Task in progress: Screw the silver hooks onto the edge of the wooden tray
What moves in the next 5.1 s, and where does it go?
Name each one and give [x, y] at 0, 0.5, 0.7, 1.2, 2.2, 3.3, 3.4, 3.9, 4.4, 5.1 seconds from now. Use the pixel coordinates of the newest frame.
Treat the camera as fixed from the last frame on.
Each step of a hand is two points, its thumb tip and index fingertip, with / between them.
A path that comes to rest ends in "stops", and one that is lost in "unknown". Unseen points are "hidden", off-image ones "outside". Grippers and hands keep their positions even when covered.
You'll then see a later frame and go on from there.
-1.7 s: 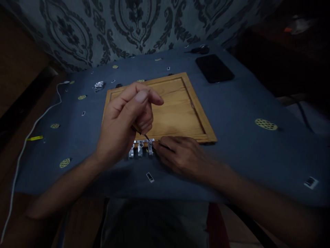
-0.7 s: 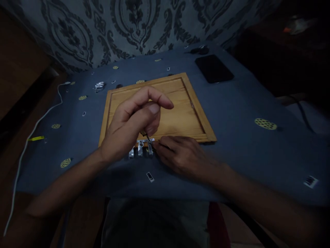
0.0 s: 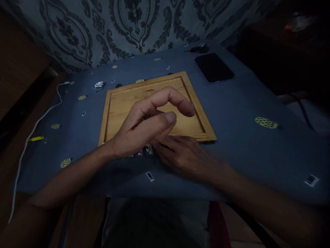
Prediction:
yellow and black screwdriver: [147, 118] [147, 129] [144, 125] [146, 125] [140, 133] [141, 133] [141, 133] [138, 120] [142, 117] [145, 111]
left hand: [183, 112]/[192, 114] [171, 99]/[174, 105] [160, 89]/[164, 96] [170, 88]/[172, 99] [161, 72]/[155, 96] [153, 94]/[156, 105] [155, 95]/[159, 107] [165, 109]/[169, 113] [173, 109]/[178, 112] [174, 108]/[181, 114]

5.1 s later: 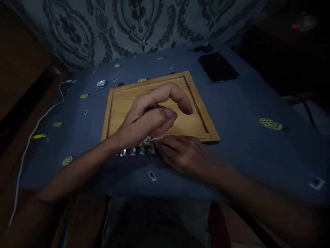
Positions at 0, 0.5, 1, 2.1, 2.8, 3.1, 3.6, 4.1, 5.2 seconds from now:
yellow and black screwdriver: [150, 110] [123, 115] [138, 117] [147, 127] [148, 124] [149, 128] [122, 131] [102, 132] [192, 103]
left hand: [180, 107]/[187, 114] [143, 97]/[143, 107] [154, 111]/[163, 117] [165, 96]/[167, 98] [172, 95]/[177, 104] [170, 98]/[177, 104] [132, 75]/[132, 89] [122, 115]/[131, 121] [158, 165]/[149, 141]
right hand: [161, 148]/[157, 147] [161, 148]/[157, 147] [161, 148]/[158, 147] [161, 147]/[159, 149] [160, 148]/[158, 149] [160, 148]/[158, 148] [160, 148]/[156, 147] [150, 161]/[152, 138] [171, 114]/[174, 103]

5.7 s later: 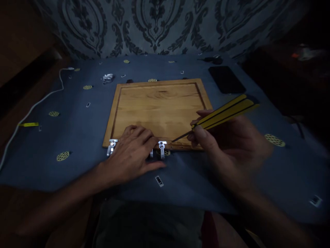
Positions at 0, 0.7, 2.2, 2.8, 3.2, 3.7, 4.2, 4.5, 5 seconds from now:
yellow and black screwdriver: [218, 118] [199, 124] [170, 126] [174, 123] [181, 119] [176, 117] [170, 131] [175, 126] [181, 131]
right hand: [190, 128]/[196, 114] [176, 133]/[178, 120] unknown

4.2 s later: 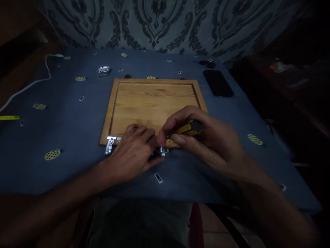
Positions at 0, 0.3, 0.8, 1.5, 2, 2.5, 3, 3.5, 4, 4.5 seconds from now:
yellow and black screwdriver: [183, 130] [186, 125] [191, 130] [209, 124] [202, 124] [189, 118] [188, 123] [185, 128] [181, 128] [212, 128]
right hand: [168, 133]/[167, 132] [163, 131]/[166, 130] [168, 125]/[174, 129] [194, 117]/[199, 121] [181, 119]/[187, 126] [210, 99]/[178, 116] [202, 113]/[177, 129] [187, 122]/[177, 128] [177, 114]/[175, 123] [216, 114]/[203, 119]

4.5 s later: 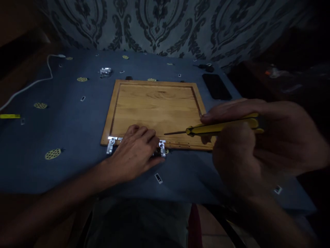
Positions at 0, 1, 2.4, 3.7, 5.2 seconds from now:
yellow and black screwdriver: [212, 129] [215, 127] [180, 120] [173, 122] [175, 122]
left hand: [163, 158]/[156, 145] [163, 157]/[155, 140] [106, 97]/[110, 104] [116, 108]/[114, 105] [104, 82]/[101, 78]
right hand: [216, 116]/[203, 120] [230, 111]/[217, 114] [189, 115]/[190, 114] [180, 122]/[176, 120] [180, 122]/[176, 121]

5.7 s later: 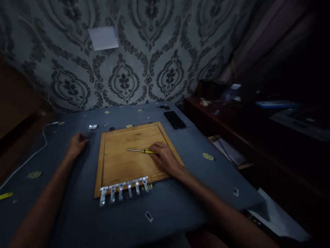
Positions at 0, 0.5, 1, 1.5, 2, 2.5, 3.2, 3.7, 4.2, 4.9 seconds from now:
yellow and black screwdriver: [144, 151] [142, 144] stops
silver metal hook: [87, 138] [92, 139] [118, 148] [135, 155] [142, 159] [161, 178] [153, 180] stops
left hand: [90, 134]/[87, 134] [92, 137]/[90, 136] [116, 145]/[116, 145] [135, 155]/[133, 151] [137, 158]/[136, 155] [139, 161]/[140, 161] [144, 170]/[148, 174] [145, 173]/[150, 176] [147, 176]/[152, 179] [153, 193]/[154, 178]
right hand: [151, 153]/[147, 152] [157, 145]/[153, 142] [145, 155]/[140, 152] [136, 161]/[132, 157] [143, 167]/[139, 159] [163, 182]/[161, 173] [155, 187]/[153, 174] stops

